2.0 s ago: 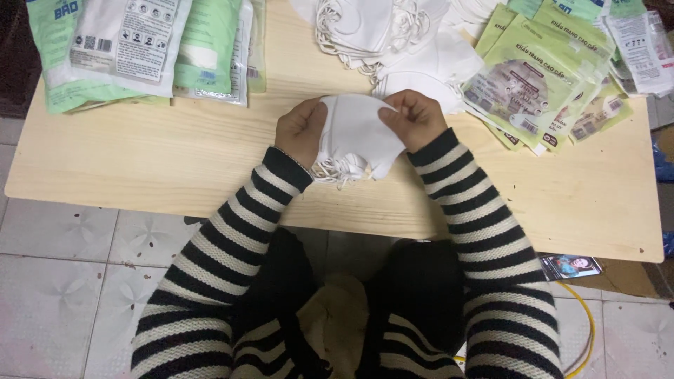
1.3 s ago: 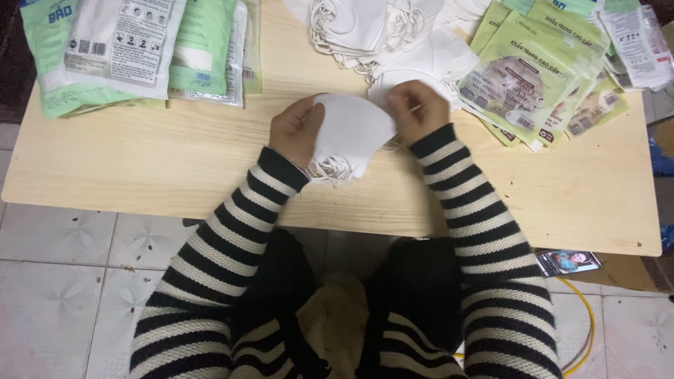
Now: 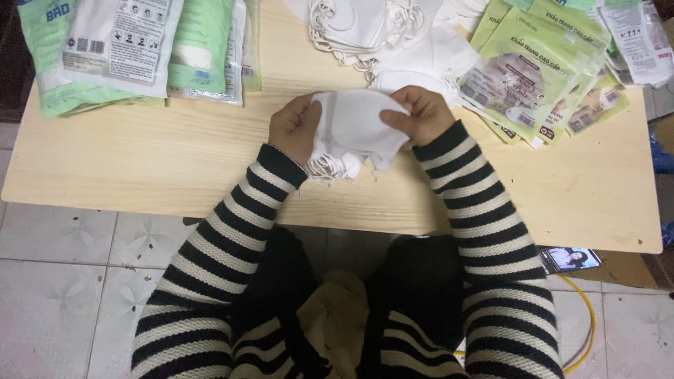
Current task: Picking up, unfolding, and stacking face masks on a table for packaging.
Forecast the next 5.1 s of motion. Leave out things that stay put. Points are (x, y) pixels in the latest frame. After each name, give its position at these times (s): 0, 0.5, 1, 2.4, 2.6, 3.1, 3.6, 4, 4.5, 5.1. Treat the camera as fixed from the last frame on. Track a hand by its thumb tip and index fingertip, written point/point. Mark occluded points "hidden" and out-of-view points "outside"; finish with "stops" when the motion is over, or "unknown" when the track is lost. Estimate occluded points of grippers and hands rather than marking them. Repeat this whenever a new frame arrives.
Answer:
white face mask: (365, 124) (349, 127) (350, 125) hidden hidden hidden hidden hidden hidden hidden
white face mask: (411, 84) (411, 84) (411, 84) (357, 129) (347, 130) (343, 128) (349, 127) hidden hidden hidden
white face mask: hidden hidden hidden (406, 89) (406, 89) (406, 89) (406, 100) (426, 92) (364, 130) (354, 121)
right hand: (382, 114)/(387, 103) (363, 121)/(370, 115) (403, 93)/(407, 84) (377, 113)/(380, 110) (366, 116)/(370, 115) (412, 113)/(431, 78) (422, 106)/(432, 93) (437, 80)/(446, 83) (372, 117)/(379, 112) (414, 104)/(426, 81)

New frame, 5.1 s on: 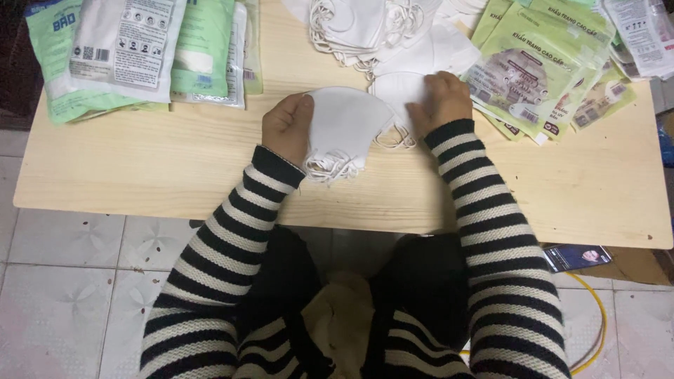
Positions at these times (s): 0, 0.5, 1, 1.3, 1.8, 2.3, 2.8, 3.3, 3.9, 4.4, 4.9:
white face mask: (348, 121) (349, 123) (329, 127) hidden hidden hidden hidden hidden hidden hidden hidden
white face mask: (400, 94) (402, 97) (389, 108) (357, 127) (345, 121) (341, 115) (327, 117) hidden hidden hidden hidden
white face mask: hidden hidden hidden (398, 91) (398, 91) (409, 92) (387, 114) (354, 126) (351, 122) (351, 123) (335, 110)
left hand: (306, 99)/(316, 97) (309, 99)/(319, 99) (312, 102)/(324, 99) (315, 101)/(326, 97) (310, 100)/(317, 88) (302, 98)/(308, 86) (306, 99)/(313, 88) (309, 101)/(318, 89) (305, 99)/(314, 90) (312, 99)/(322, 92) (303, 96)/(306, 82)
right hand: (413, 103)/(425, 80) (427, 99)/(433, 89) (415, 96)/(424, 90) (381, 115)/(391, 108) (405, 94)/(414, 86) (438, 82)/(442, 80) (422, 91)/(423, 82) (384, 106)/(389, 99) (395, 99)/(401, 88) (386, 103)/(390, 92) (455, 69)/(460, 67)

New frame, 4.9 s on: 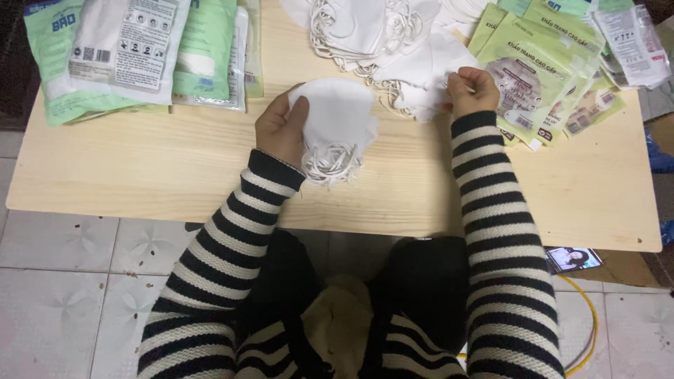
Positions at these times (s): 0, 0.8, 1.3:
small bunch of white face masks: (425, 73) (422, 64) (438, 115)
right hand: (451, 76)/(456, 74) (436, 65)/(445, 56) (472, 98)/(477, 84)

